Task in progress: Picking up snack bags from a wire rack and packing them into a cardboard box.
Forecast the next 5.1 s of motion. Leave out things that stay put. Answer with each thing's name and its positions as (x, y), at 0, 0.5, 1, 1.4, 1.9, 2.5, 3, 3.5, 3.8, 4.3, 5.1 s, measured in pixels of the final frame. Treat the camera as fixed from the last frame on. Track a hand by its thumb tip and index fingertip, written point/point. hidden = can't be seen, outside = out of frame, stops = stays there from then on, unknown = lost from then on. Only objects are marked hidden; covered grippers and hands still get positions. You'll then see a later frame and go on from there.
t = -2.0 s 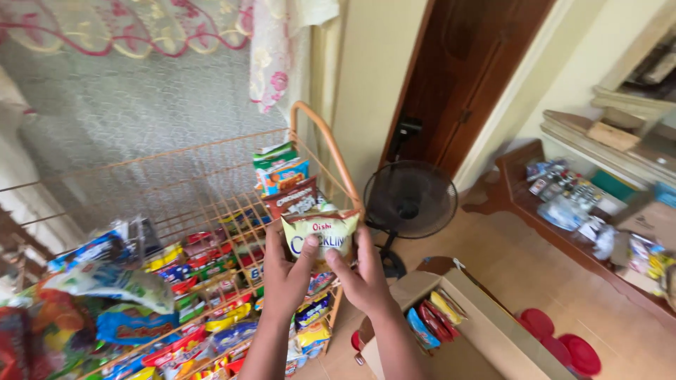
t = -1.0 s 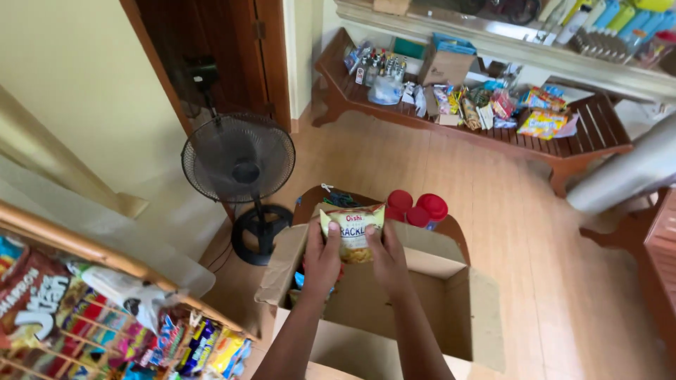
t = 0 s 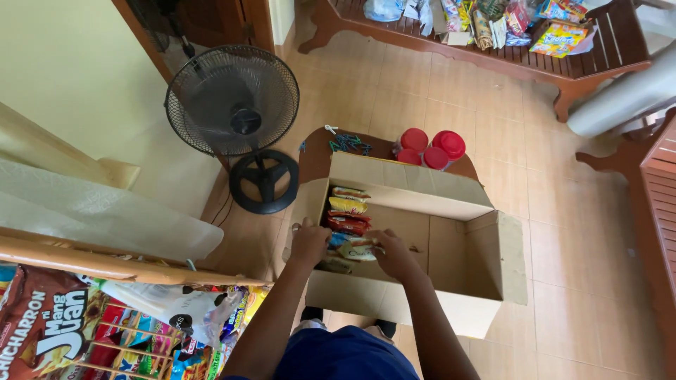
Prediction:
pale yellow Oishi Cracklings bag: (357, 250) (338, 251) (334, 255) (333, 256) (334, 252) (332, 248) (336, 246) (334, 249) (333, 254) (337, 251) (337, 251)
left hand: (325, 243)/(327, 240) (321, 243)/(329, 237) (326, 250)/(332, 239) (318, 261)/(331, 239) (318, 256)/(317, 256) (323, 259)/(328, 257) (328, 262)/(328, 260) (331, 233)/(335, 231) (337, 234)/(336, 234) (324, 215)/(315, 205) (321, 213)/(318, 210)
right hand: (372, 250)/(368, 234) (345, 257)/(344, 241) (330, 267)/(337, 247) (338, 266)/(341, 252) (344, 263)/(337, 242) (340, 263)/(337, 249) (334, 262)/(336, 246) (338, 257)/(335, 247) (336, 259)/(332, 249) (373, 236)/(370, 251) (372, 229)/(352, 244)

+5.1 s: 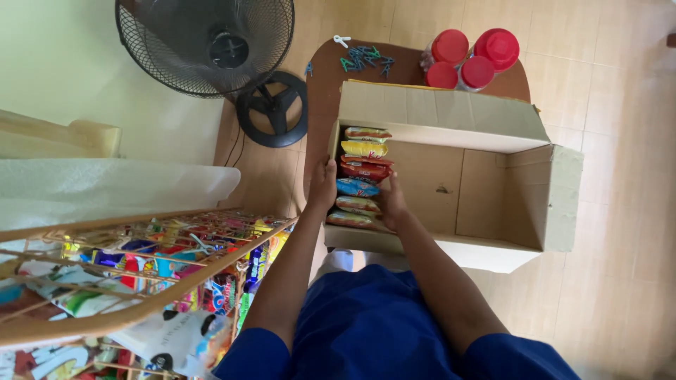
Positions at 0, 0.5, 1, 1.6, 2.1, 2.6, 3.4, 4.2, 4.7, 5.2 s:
pale yellow Oishi Cracklings bag: (358, 205) (358, 205) (358, 205) (358, 205) (358, 205) (358, 205) (345, 205) (341, 210) stops
left hand: (333, 160)/(331, 154) (326, 162)/(321, 153) (329, 161)/(329, 153) (328, 158)/(328, 150) (329, 158)/(329, 150) (328, 158)/(327, 149) (326, 160)/(325, 149) (327, 159)/(327, 149) (320, 178)/(306, 167) (326, 244)/(321, 239)
right hand: (393, 173)/(372, 186) (396, 171)/(384, 176) (374, 162)/(366, 175) (375, 151)/(365, 159) (382, 140)/(373, 143) (384, 147)/(355, 160) (345, 205)/(346, 200) (355, 207)/(354, 205) (361, 213)/(382, 203) (337, 242)/(333, 235)

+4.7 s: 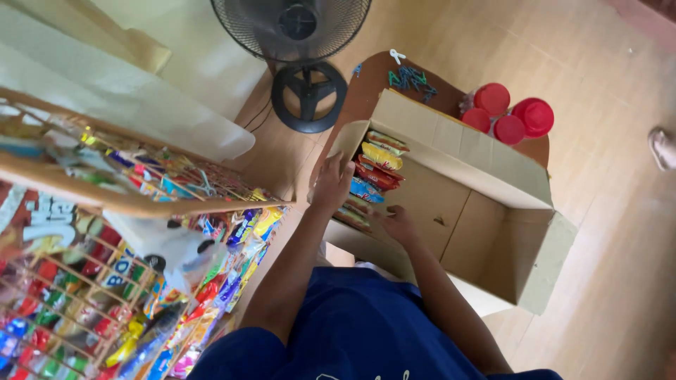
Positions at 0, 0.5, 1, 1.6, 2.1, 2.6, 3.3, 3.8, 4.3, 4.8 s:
brown Mang Juan Chicharron bag: (37, 220) (37, 220) (37, 220) (56, 178) (66, 137) (61, 162) outside (30, 199) (18, 214) (27, 203)
left hand: (351, 164)/(340, 151) (343, 221)/(341, 216) (246, 297)/(257, 291) outside (7, 258)/outside outside outside outside outside outside
right hand: (372, 211)/(391, 210) (351, 225)/(348, 218) (283, 291)/(273, 282) (55, 343)/(11, 318) (18, 259)/outside (23, 265)/outside outside outside outside outside/(0, 270)

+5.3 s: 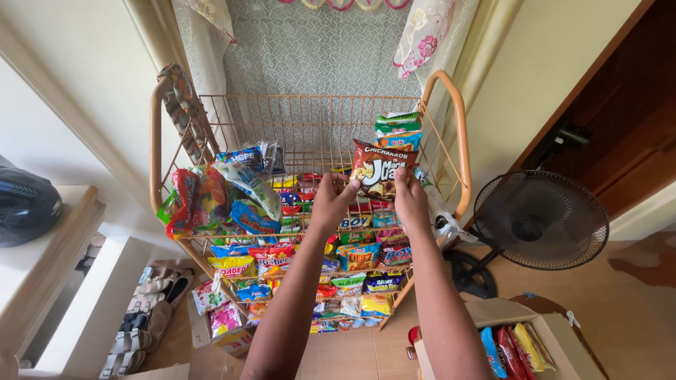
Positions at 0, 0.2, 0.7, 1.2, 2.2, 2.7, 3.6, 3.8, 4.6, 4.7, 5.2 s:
brown Mang Juan Chicharron bag: (383, 170) (388, 167) (385, 168) (376, 172) (371, 174) (365, 177) (356, 179) (357, 180) (351, 166) (349, 165) (355, 179)
left hand: (356, 182)/(347, 180) (358, 185)/(350, 182) (356, 194)/(345, 179) (356, 192)/(348, 182) (361, 183)/(353, 168) (333, 172)/(344, 180) (329, 171)/(332, 170) (329, 169)/(326, 168) (364, 184)/(345, 160) (357, 179)/(334, 159) (341, 173)/(335, 173)
right hand: (401, 167)/(395, 172) (407, 165)/(397, 173) (406, 164)/(395, 176) (388, 173)/(391, 179) (389, 176)/(388, 173) (376, 182)/(385, 179) (367, 185)/(380, 181) (372, 182)/(384, 178) (360, 209)/(364, 178) (360, 207)/(370, 166) (374, 187)/(387, 174)

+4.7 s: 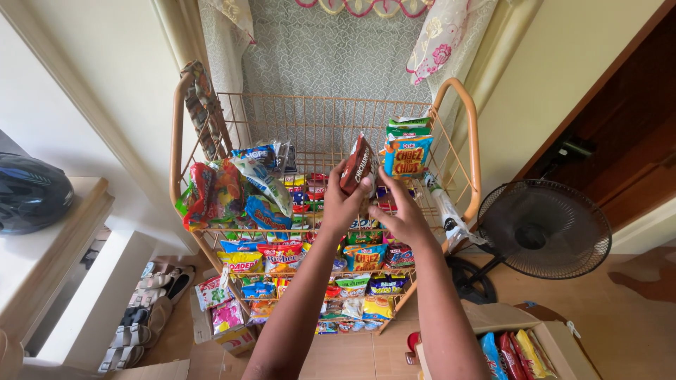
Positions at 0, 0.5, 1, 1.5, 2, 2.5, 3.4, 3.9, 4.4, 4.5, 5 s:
brown Mang Juan Chicharron bag: (359, 167) (365, 181) (367, 175) (359, 171) (370, 167) (369, 173) (381, 179) (383, 193) (448, 298) (450, 316) (425, 327)
left hand: (367, 181)/(345, 161) (351, 175)/(345, 174) (340, 173)/(336, 170) (347, 174)/(337, 165) (352, 173)/(343, 160) (340, 170)/(337, 165) (362, 175)/(353, 164) (341, 169)/(353, 162) (441, 300)/(442, 273) (442, 315)/(442, 296) (403, 298)/(414, 301)
right hand: (370, 208)/(381, 168) (383, 189)/(395, 177) (382, 188)/(400, 180) (390, 183)/(391, 183) (400, 179)/(398, 186) (396, 186)/(395, 187) (391, 183)/(397, 180) (383, 211)/(394, 192) (441, 313)/(450, 297) (446, 327)/(466, 310) (445, 328)/(450, 318)

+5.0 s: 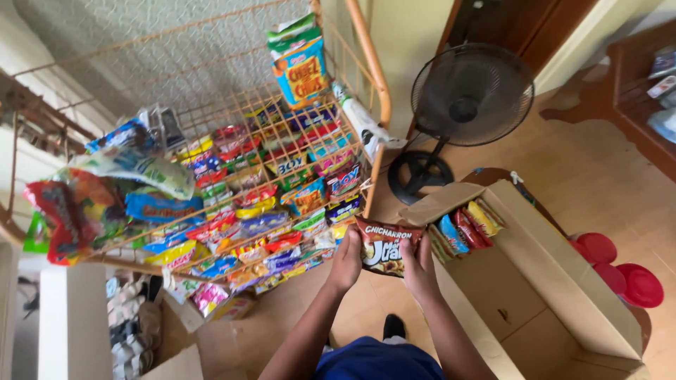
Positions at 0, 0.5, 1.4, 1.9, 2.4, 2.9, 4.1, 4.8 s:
brown Mang Juan Chicharron bag: (386, 247) (356, 262) (331, 267) (319, 274) (310, 278) (307, 284) (425, 259) (529, 284)
left hand: (356, 231)/(368, 227) (341, 256)/(334, 247) (317, 299)/(312, 289) (305, 302)/(297, 285) (294, 288)/(294, 277) (287, 281)/(314, 273) (420, 257)/(416, 246) (512, 285)/(494, 257)
right hand: (404, 242)/(407, 227) (369, 248)/(369, 242) (350, 252)/(349, 246) (336, 255)/(335, 251) (337, 254)/(321, 255) (327, 269)/(322, 269) (438, 267)/(439, 248) (531, 294)/(540, 291)

